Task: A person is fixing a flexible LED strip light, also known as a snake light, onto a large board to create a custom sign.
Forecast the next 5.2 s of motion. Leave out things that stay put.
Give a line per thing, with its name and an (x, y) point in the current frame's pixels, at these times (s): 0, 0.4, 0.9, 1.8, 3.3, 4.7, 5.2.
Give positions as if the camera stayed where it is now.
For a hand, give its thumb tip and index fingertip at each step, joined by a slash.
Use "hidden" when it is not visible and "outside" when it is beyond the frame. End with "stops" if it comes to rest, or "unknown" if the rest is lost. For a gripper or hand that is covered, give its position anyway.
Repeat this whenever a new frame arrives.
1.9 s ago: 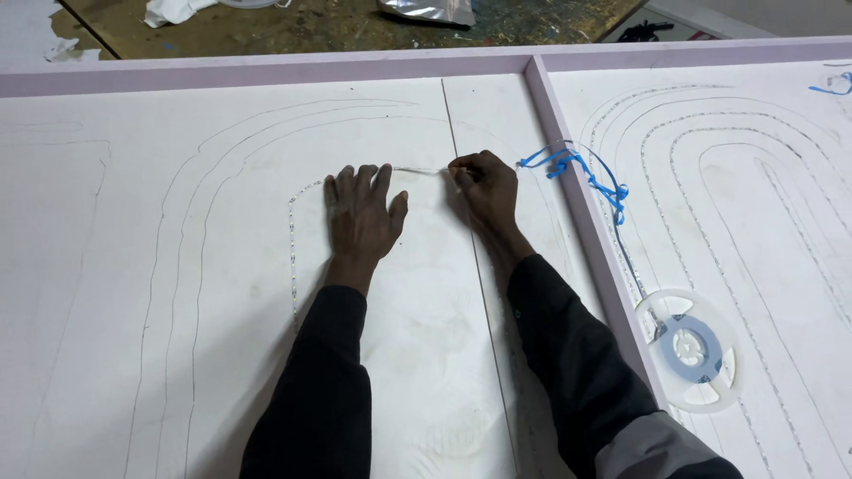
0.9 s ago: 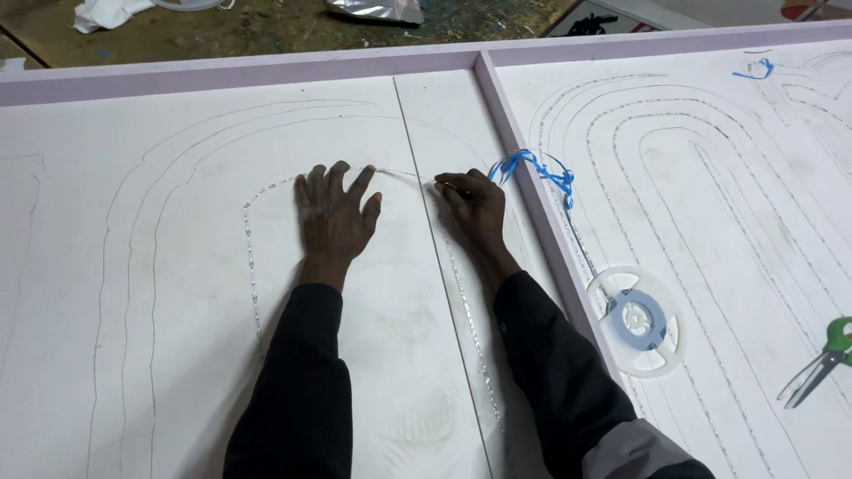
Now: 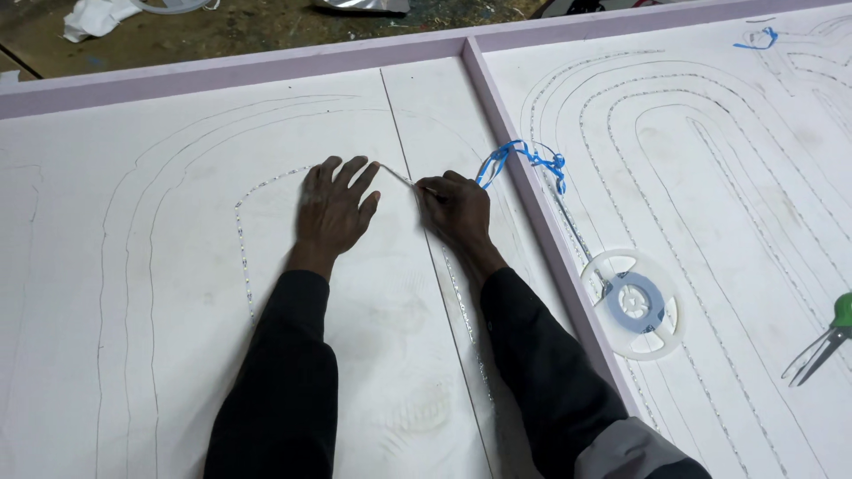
white LED strip: (397, 176) (400, 177) (400, 181) (410, 198) (407, 158) (416, 180) (415, 203)
left hand: (377, 193)/(376, 167) (378, 194)/(378, 170) (373, 198)/(371, 169) (424, 236)/(418, 210) (413, 201)/(416, 172) (423, 192)/(417, 198) (414, 191)/(406, 194)
right hand: (424, 193)/(416, 185) (426, 193)/(420, 180) (454, 327)/(457, 307) (463, 457)/(456, 433) (427, 194)/(424, 184) (434, 198)/(428, 178) (451, 325)/(447, 296)

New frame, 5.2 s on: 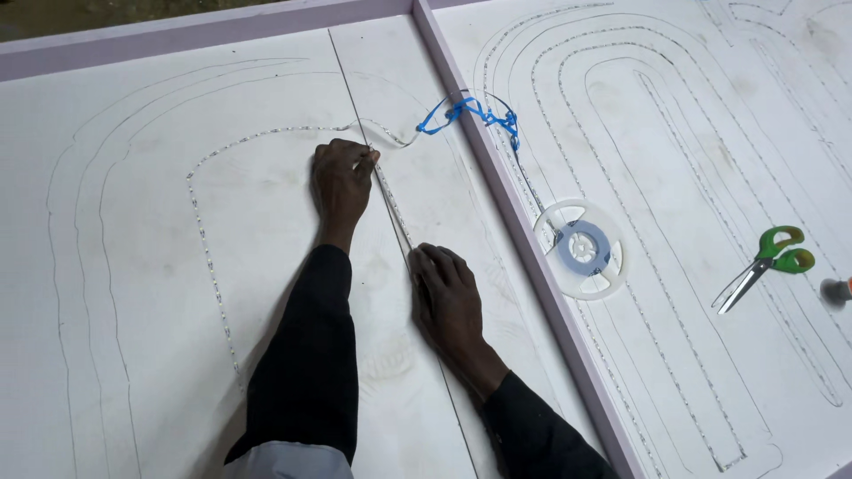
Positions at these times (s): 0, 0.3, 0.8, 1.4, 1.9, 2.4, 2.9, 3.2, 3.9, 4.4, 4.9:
white LED strip: (377, 162) (375, 166) (375, 163) (377, 163) (368, 125) (372, 129) (370, 141) (371, 140) (370, 142) (374, 144) (378, 151)
left hand: (375, 152)/(368, 156) (376, 155)/(367, 155) (376, 156)/(369, 149) (376, 156)/(362, 148) (379, 154)/(338, 118) (383, 154)/(354, 128) (377, 153)/(358, 130) (376, 157)/(360, 129) (376, 155)/(363, 131) (366, 133)/(364, 136) (373, 135)/(363, 130)
right hand: (418, 278)/(414, 251) (413, 288)/(413, 260) (409, 283)/(411, 257) (398, 270)/(406, 240) (402, 155)/(398, 129) (396, 136)/(385, 128) (390, 153)/(383, 147) (388, 159)/(382, 150) (385, 164)/(378, 154) (385, 165)/(377, 155) (388, 171)/(387, 165)

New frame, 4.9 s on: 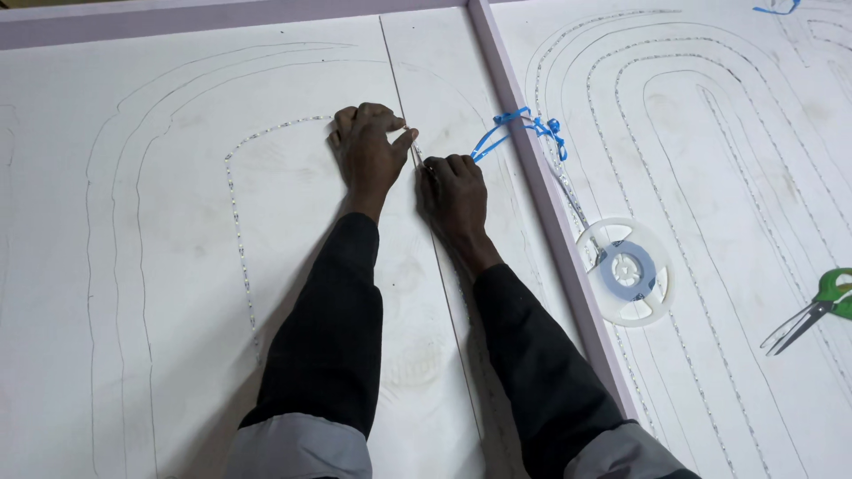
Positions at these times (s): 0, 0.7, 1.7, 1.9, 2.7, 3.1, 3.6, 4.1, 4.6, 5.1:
green-handled scissors: (816, 307) (816, 307) (816, 307) (816, 307) (818, 314) (765, 298) (501, 254) (486, 191) (484, 199) (478, 208)
white LED strip: (415, 149) (417, 155) (420, 179) (426, 190) (450, 221) (441, 209) (426, 186) (422, 166) (408, 153) (410, 146)
blue adhesive backing ribbon: (523, 124) (523, 124) (523, 124) (545, 242) (544, 294) (480, 273) stops
left hand: (411, 132)/(402, 126) (405, 132)/(402, 129) (434, 227)/(424, 204) (442, 269)/(436, 250) (468, 352)/(455, 327) (452, 261)/(424, 243) (439, 257)/(426, 228) (436, 203)/(409, 180) (421, 194)/(408, 157) (421, 154)/(405, 153)
right hand: (424, 171)/(424, 165) (429, 182)/(429, 179) (448, 239)/(443, 218) (512, 268)/(506, 256) (804, 314)/(804, 286) (751, 313)/(736, 293) (501, 264)/(498, 249) (510, 220)/(485, 186) (485, 213)/(474, 190) (479, 226)/(463, 201)

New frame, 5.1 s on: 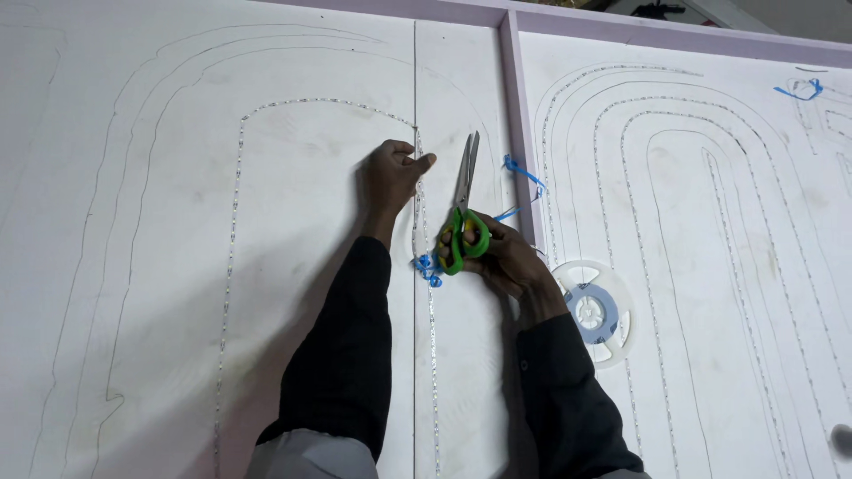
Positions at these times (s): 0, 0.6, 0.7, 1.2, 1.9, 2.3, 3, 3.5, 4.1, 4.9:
green-handled scissors: (462, 214) (458, 216) (457, 216) (467, 220) (464, 196) (467, 191) (467, 193) (464, 188) (491, 153) (487, 163)
white LED strip: (418, 146) (416, 144) (415, 145) (414, 147) (411, 146) (411, 145) (411, 146) (415, 131) (417, 136) (408, 130)
white LED strip attached to reel: hidden hidden hidden hidden hidden hidden hidden (417, 211) (431, 212) (435, 416)
blue adhesive backing ribbon: (429, 267) (429, 267) (429, 267) (429, 267) (429, 267) (429, 267) (429, 267) (429, 267) (429, 267) (479, 353)
left hand: (426, 155)/(412, 152) (413, 157)/(412, 141) (414, 157)/(412, 141) (410, 153)/(408, 145) (402, 157)/(405, 147) (401, 156)/(406, 147) (402, 157)/(407, 147) (399, 156)/(404, 146) (410, 165)/(422, 150) (415, 391)/(430, 389)
right hand: (460, 231)/(452, 206) (462, 230)/(449, 211) (465, 228)/(450, 213) (486, 220)/(452, 223) (471, 208)/(463, 217) (474, 206)/(467, 207) (477, 209)/(466, 200) (475, 208)/(460, 188) (486, 186)/(496, 153) (495, 182)/(503, 181)

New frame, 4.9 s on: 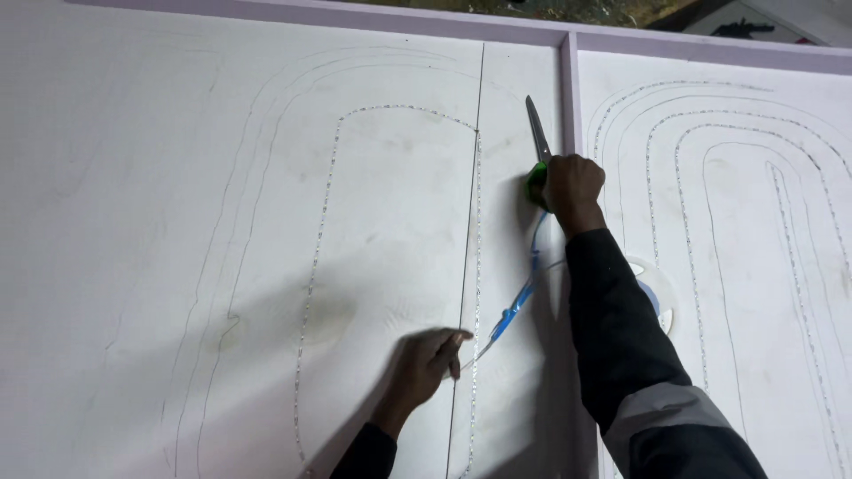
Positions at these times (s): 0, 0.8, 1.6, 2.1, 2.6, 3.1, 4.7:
white plastic LED strip reel: (648, 299) (648, 299) outside outside outside outside hidden
white LED strip: (477, 130) (477, 130) (477, 130) (477, 130) (477, 130) (477, 130) (443, 106)
white LED strip attached to reel: (475, 359) (485, 403) outside outside (307, 399) (329, 405) (391, 242)
blue adhesive backing ribbon: (516, 303) (488, 341) (401, 412) (371, 378) (346, 335) (397, 304) (438, 308)
left hand: (460, 334)/(473, 339) (395, 421)/(421, 398) outside outside (191, 424)/(213, 415) (230, 419)/(238, 421) (429, 131)/(408, 107)
right hand: (548, 178)/(556, 177) (400, 435)/(399, 432) outside (450, 456)/(451, 451) (393, 397)/(394, 392) (431, 382)/(401, 389) (464, 125)/(473, 116)

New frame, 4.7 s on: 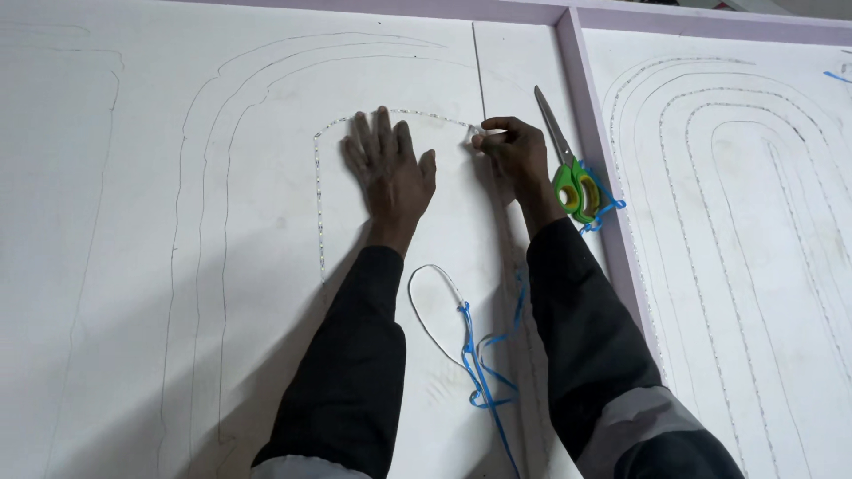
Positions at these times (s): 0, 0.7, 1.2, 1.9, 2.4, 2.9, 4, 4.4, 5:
white LED strip: (446, 120) (384, 103) (357, 134) (318, 146) (311, 154) (308, 152) (317, 133) (327, 131) (320, 127)
left hand: (430, 151)/(401, 123) (375, 189)/(332, 151) (319, 201)/(317, 178) (318, 176)/(317, 171) (324, 172)/(322, 166) (320, 170)/(318, 163) (319, 138)/(326, 135) (320, 138)/(327, 140) (321, 139)/(316, 133)
right hand: (474, 141)/(482, 129) (471, 75)/(467, 54) unknown

